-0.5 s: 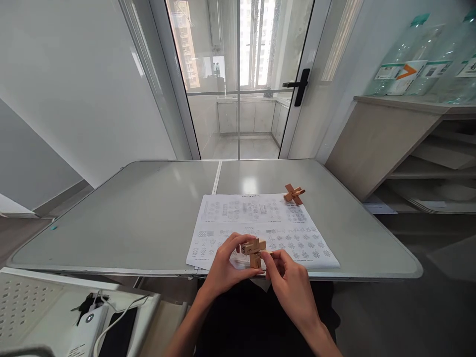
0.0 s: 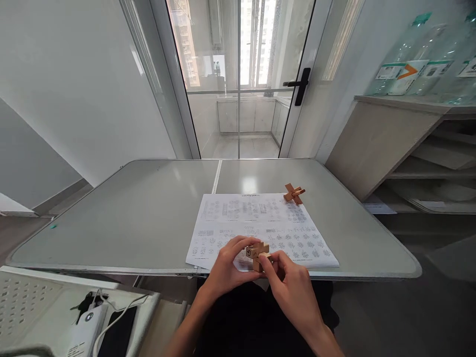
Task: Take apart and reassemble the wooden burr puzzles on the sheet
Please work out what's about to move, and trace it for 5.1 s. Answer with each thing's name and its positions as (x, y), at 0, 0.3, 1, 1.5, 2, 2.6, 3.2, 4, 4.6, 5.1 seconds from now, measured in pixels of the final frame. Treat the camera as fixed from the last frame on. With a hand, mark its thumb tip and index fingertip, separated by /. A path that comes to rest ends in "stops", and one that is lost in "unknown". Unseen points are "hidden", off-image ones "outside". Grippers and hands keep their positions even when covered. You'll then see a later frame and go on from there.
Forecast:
small light wooden burr puzzle: (257, 255) (254, 252) (268, 242) (299, 211) (297, 205) stops
left hand: (265, 272)/(261, 244) (261, 275)/(253, 238) (260, 275)/(255, 234) (257, 258)/(258, 245) (254, 250)/(256, 245) (254, 250)/(256, 245) (254, 249)/(256, 245) (254, 249)/(255, 253) stops
right hand: (261, 257)/(265, 272) (267, 252)/(265, 244) (278, 240)/(276, 260) (293, 211)/(296, 217) (267, 236)/(266, 243) (271, 235)/(268, 240) stops

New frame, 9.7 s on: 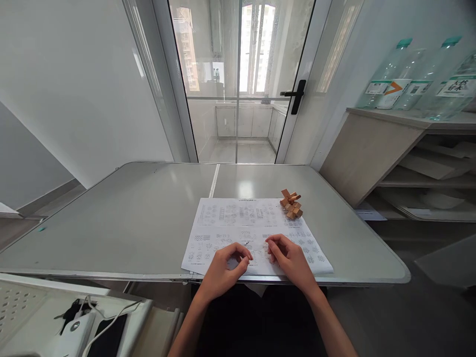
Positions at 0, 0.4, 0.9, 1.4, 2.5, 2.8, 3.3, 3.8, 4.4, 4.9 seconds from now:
flat brown notched puzzle slat: (289, 198) (289, 198) (289, 198) (289, 198) (265, 209) (254, 245) (252, 255) (251, 257) stops
flat brown slotted puzzle slat: (288, 197) (288, 197) (288, 197) (288, 197) (263, 209) (251, 246) (248, 254) stops
flat brown notched puzzle slat: (292, 198) (292, 198) (292, 198) (292, 198) (263, 209) (249, 244) (246, 252) stops
left hand: (249, 257)/(251, 262) (249, 257)/(251, 262) (248, 258)/(251, 262) (249, 258)/(251, 263) (251, 256)/(251, 258) (257, 270)/(240, 232) (258, 283)/(249, 236) (257, 280)/(248, 237) (257, 287)/(250, 239) (258, 286)/(250, 239)
right hand: (269, 241)/(266, 246) (269, 241)/(266, 246) (269, 238)/(267, 243) (297, 194)/(299, 192) (273, 213)/(270, 208) (265, 247)/(261, 238) (263, 259)/(257, 249) (262, 261)/(257, 252) (262, 262)/(256, 252) (260, 259)/(259, 265)

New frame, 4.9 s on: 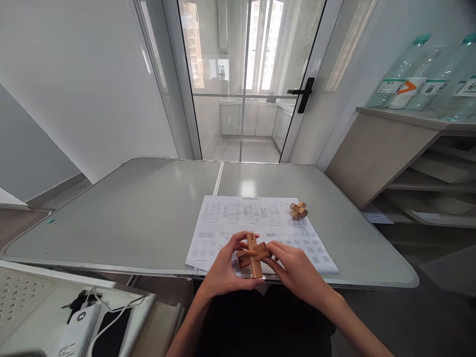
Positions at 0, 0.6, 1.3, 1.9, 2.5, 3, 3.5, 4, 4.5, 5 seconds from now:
flat brown notched puzzle slat: (255, 257) (252, 252) (253, 243) (250, 242) (250, 240) (258, 248) (260, 253) (259, 251) (260, 256) (265, 248)
flat brown slotted puzzle slat: (254, 255) (252, 249) (252, 240) (248, 238) (247, 236) (254, 239) (253, 239) (250, 234) (244, 229) (248, 232)
flat brown notched puzzle slat: (251, 254) (249, 247) (254, 239) (250, 243) (251, 238) (255, 240) (255, 242) (253, 238) (243, 230) (247, 232)
left hand: (263, 284)/(256, 237) (264, 275)/(253, 235) (259, 262)/(248, 227) (253, 249)/(251, 241) (246, 242)/(252, 235) (248, 244)/(254, 247) (245, 246)/(251, 243) (242, 236)/(249, 237) (234, 232)/(242, 232) (239, 234)/(245, 235)
right hand: (265, 257)/(264, 263) (264, 255)/(260, 259) (261, 248)/(259, 253) (256, 250)/(253, 255) (255, 248)/(252, 251) (262, 247)/(260, 254) (262, 249)/(257, 253) (265, 258)/(260, 260) (268, 261)/(262, 262) (276, 248)/(274, 252)

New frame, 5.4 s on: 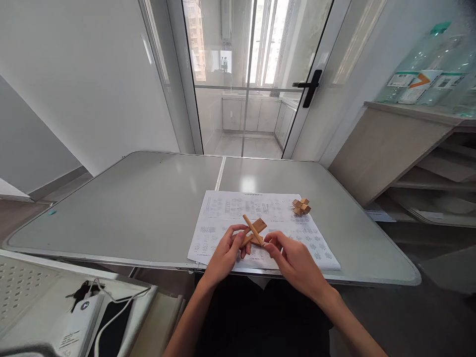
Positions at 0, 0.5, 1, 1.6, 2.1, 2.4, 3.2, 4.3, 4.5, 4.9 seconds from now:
flat brown notched puzzle slat: (266, 244) (266, 244) (266, 244) (266, 244) (266, 244) (267, 241) (253, 219) (232, 199) (227, 200) (227, 200)
flat brown slotted puzzle slat: (254, 231) (259, 230) (274, 215) (271, 228) (273, 228) (270, 230) (258, 215) (232, 194) (226, 194) (226, 194)
flat brown notched puzzle slat: (254, 230) (254, 236) (254, 237) (267, 255) (272, 254) (275, 252) (260, 224) (235, 204) (228, 206) (228, 206)
left hand: (244, 231)/(250, 231) (247, 236)/(247, 233) (250, 238)/(250, 235) (258, 242)/(259, 249) (252, 240)/(253, 240) (250, 239)/(247, 233) (255, 224)/(252, 213) (233, 198)/(227, 192) (239, 201)/(238, 192) (267, 219)/(270, 210)
right hand: (265, 243)/(265, 246) (265, 241)/(268, 251) (277, 225)/(281, 236) (282, 228)/(282, 243) (279, 231)/(274, 230) (279, 233)/(272, 233) (281, 231)/(277, 236) stops

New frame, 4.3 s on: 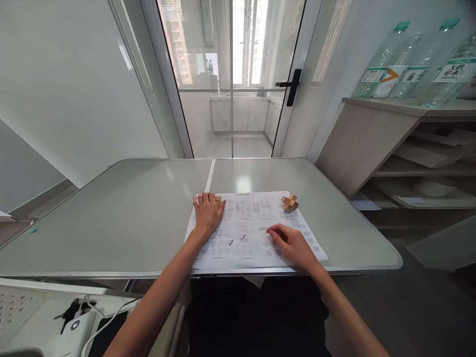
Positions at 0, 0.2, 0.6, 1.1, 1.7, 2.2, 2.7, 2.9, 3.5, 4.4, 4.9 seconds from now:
small light wooden burr puzzle: (290, 202) (290, 202) (290, 202) (290, 202) (290, 202) (285, 206) (278, 211) (275, 211) (269, 211) (262, 213) (261, 215)
flat brown notched puzzle slat: (218, 208) (208, 212) stops
left hand: (223, 201)/(217, 195) (229, 204)/(228, 195) (258, 219)/(260, 210) (261, 215)/(262, 208) (261, 216)/(261, 207) (260, 215)/(262, 206) (262, 213)/(263, 207) (269, 219)/(266, 208) (266, 214)/(265, 211) (272, 225)/(270, 205) (273, 226)/(269, 208)
right hand: (271, 231)/(268, 236) (271, 231)/(268, 236) (270, 230)/(268, 235) (282, 210)/(279, 213) (284, 198)/(286, 196) (275, 207)/(280, 197) (273, 213)/(271, 202) (273, 215)/(269, 201) (271, 217)/(268, 201) (270, 214)/(269, 213) (271, 215)/(269, 215)

